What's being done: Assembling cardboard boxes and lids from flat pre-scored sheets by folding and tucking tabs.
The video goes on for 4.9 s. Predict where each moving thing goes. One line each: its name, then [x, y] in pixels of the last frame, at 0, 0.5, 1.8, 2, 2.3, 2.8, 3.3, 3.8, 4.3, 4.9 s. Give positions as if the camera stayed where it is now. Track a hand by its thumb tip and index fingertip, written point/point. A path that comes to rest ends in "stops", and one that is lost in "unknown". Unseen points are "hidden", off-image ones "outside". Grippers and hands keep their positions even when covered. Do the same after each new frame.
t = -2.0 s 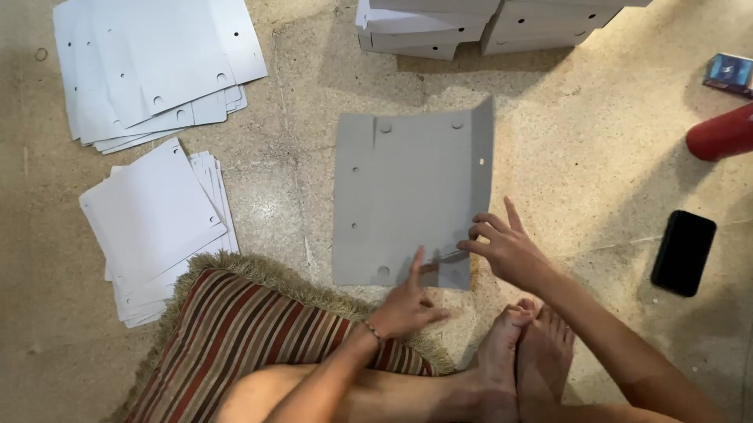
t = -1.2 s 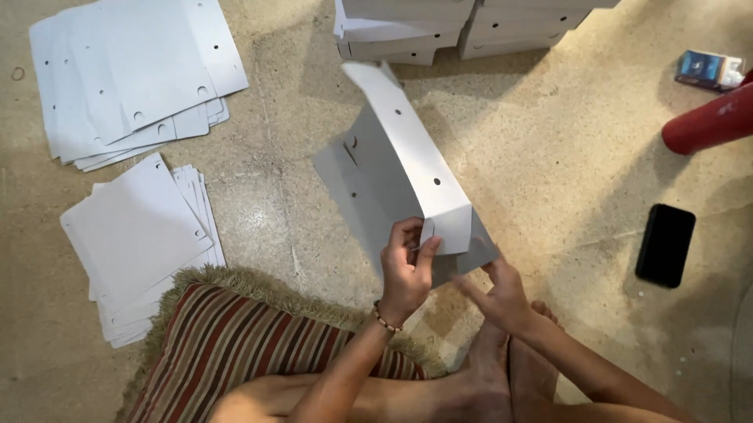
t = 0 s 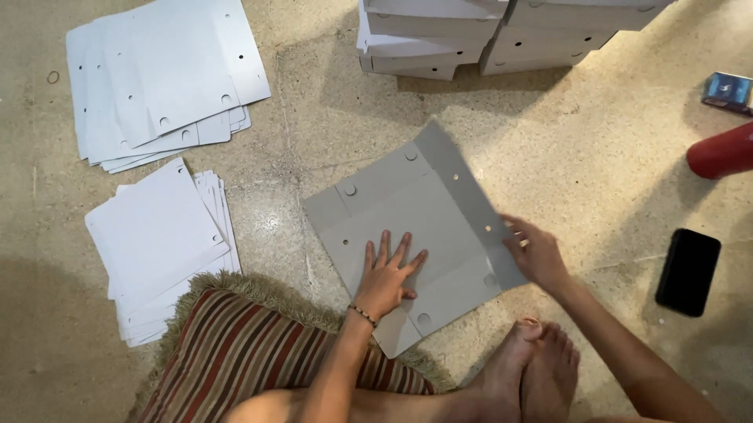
grey and white cardboard box blank: [414, 237] [398, 243] [395, 223] [411, 212] [417, 211] [427, 213] [426, 208] [425, 206] [407, 210] [409, 216]
left hand: [415, 296]/[426, 253] [414, 294]/[425, 249] [397, 257]/[358, 214] [375, 248]/[322, 219] [353, 250]/[338, 212] [409, 276]/[392, 235] [409, 272]/[387, 230] [402, 269]/[381, 220] [335, 259]/[309, 225] [398, 311]/[374, 253]
right hand: [505, 241]/[502, 217] [476, 295]/[443, 251] [443, 219]/[454, 174] [490, 225]/[503, 206] [483, 246]/[500, 218] [479, 242]/[489, 209] [370, 230]/[354, 191] [385, 225]/[381, 184] [443, 321]/[440, 264] [461, 285]/[455, 267]

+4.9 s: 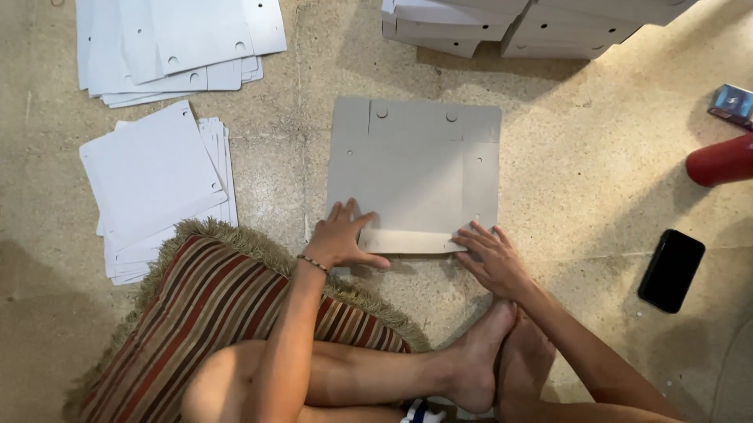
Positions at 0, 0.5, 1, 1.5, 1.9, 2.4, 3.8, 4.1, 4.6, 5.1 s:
grey and white cardboard box blank: [414, 182] [410, 164] [405, 165] [402, 168] [380, 195] [387, 192] [404, 186] [407, 186] [396, 146] [411, 156]
left hand: [394, 271]/[374, 216] [385, 215]/[355, 190] [393, 218]/[383, 185] [362, 209]/[362, 222] [300, 216]/[299, 180] [337, 218]/[307, 166] [355, 204]/[333, 189] [356, 203]/[333, 187] [373, 205]/[358, 200] [412, 228]/[404, 233]
right hand: [456, 255]/[452, 239] [442, 261]/[437, 230] [413, 260]/[411, 212] [456, 224]/[460, 188] [413, 305]/[412, 277] [475, 181]/[489, 160] [489, 190]/[502, 186] [498, 188]/[530, 177] [455, 250]/[452, 248] [497, 222]/[483, 219]

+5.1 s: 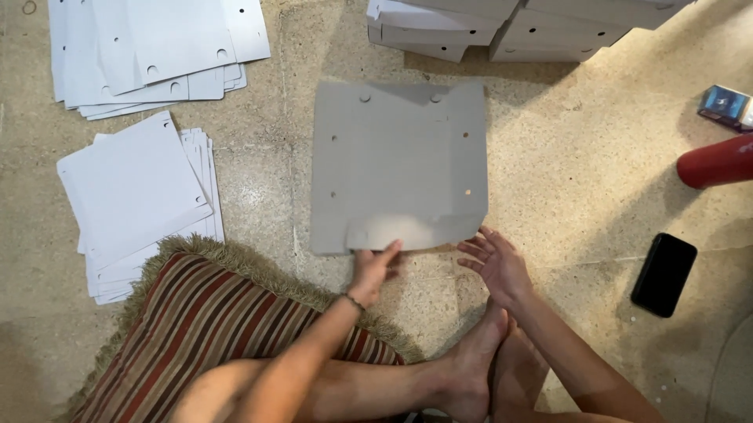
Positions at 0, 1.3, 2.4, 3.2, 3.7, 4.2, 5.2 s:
grey and white cardboard box blank: [400, 167] [324, 208] [344, 210] [347, 209] [353, 208] [348, 209] [426, 190]
left hand: [402, 241]/[395, 245] [384, 223]/[386, 223] [404, 226]/[413, 211] [406, 229]/[412, 226] [419, 239]/[423, 233] [412, 235]/[419, 230] [413, 314]/[416, 267]
right hand: [488, 234]/[474, 231] [427, 255]/[428, 238] [427, 234]/[422, 224] [422, 234]/[422, 228] [422, 240]/[424, 235] [427, 255]/[426, 233] [508, 197]/[523, 195]

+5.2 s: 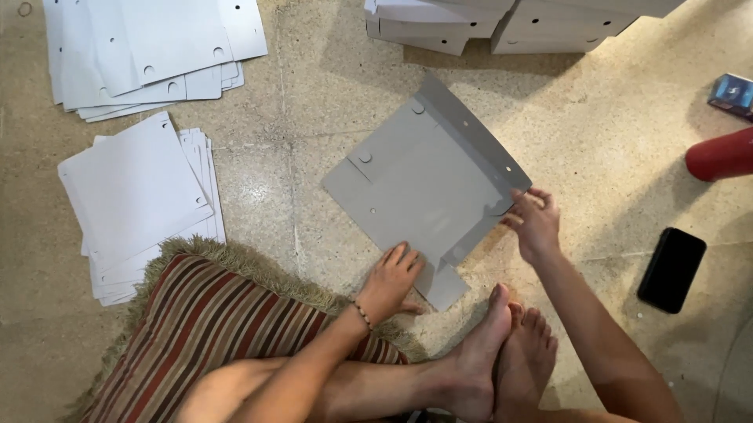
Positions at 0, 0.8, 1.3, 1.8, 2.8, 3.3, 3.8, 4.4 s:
grey and white cardboard box blank: [429, 188] [433, 169] [427, 177] [394, 186] [394, 189] [394, 191] [396, 192] [379, 201]
left hand: [418, 313]/[420, 266] [428, 266]/[432, 262] [429, 248]/[416, 253] [427, 251]/[413, 264] [428, 263]/[423, 248] [432, 266]/[431, 252] [438, 273]/[435, 255] [448, 276]/[447, 262]
right hand: [514, 194]/[529, 191] [479, 241]/[479, 242] [450, 247]/[450, 261] [428, 270]/[429, 270] [430, 264]/[434, 266] [428, 266]/[433, 266] [431, 269]/[437, 265] [448, 269]/[456, 263]

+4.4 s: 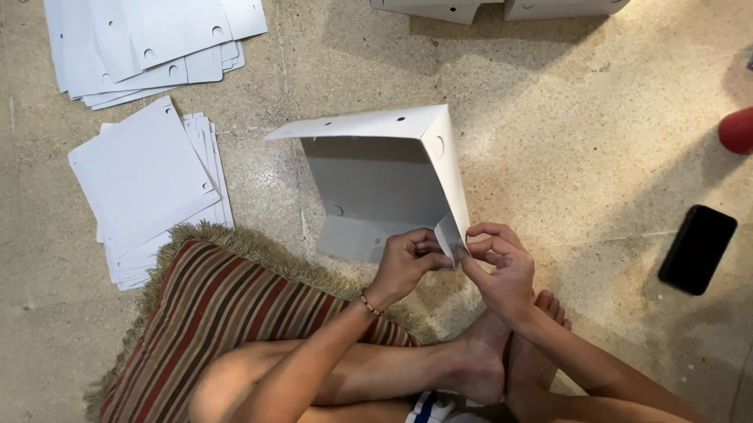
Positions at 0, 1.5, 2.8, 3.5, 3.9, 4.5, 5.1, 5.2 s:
grey and white cardboard box blank: [382, 182] [375, 217] [377, 211] [387, 207] [383, 210] [379, 210] [375, 213] [374, 214]
left hand: [455, 258]/[454, 244] [450, 254]/[455, 239] [455, 247]/[452, 260] [453, 246]/[451, 258] [456, 243]/[455, 246] [455, 250]/[458, 248] [457, 246]/[455, 237] [453, 246]/[452, 236]
right hand: [455, 251]/[463, 246] [465, 257]/[472, 254] [465, 245]/[471, 235] [470, 236]/[472, 231] [468, 240]/[469, 238] [462, 256]/[465, 256] [459, 265]/[455, 254] [451, 270]/[445, 249]

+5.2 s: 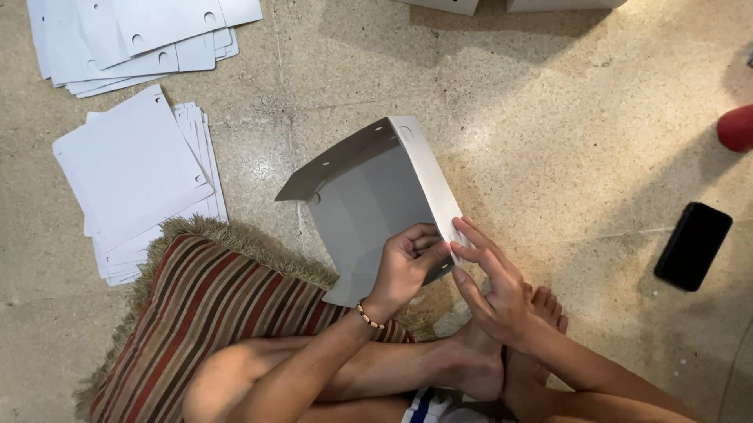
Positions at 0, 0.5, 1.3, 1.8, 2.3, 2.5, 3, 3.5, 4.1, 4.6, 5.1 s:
grey and white cardboard box blank: [374, 209] [391, 227] [404, 212] [413, 219] [397, 186] [394, 185] [379, 186] [373, 187] [378, 185] stops
left hand: [455, 242]/[453, 233] [473, 275]/[473, 281] [318, 205]/[303, 151] [474, 305]/[461, 298] [424, 226]/[423, 231] [425, 230]/[422, 234] [420, 230]/[417, 231] [414, 223]/[412, 227] [412, 215]/[409, 219] [426, 221]/[414, 241] [428, 235]/[425, 229]
right hand: [453, 267]/[447, 245] [505, 261]/[492, 249] [474, 223]/[492, 195] [481, 238]/[498, 211] [475, 207]/[508, 167] [466, 191]/[476, 150] [424, 182]/[440, 141] [438, 193]/[439, 145] [451, 230]/[449, 230] [430, 243]/[429, 244] [433, 240]/[433, 241]

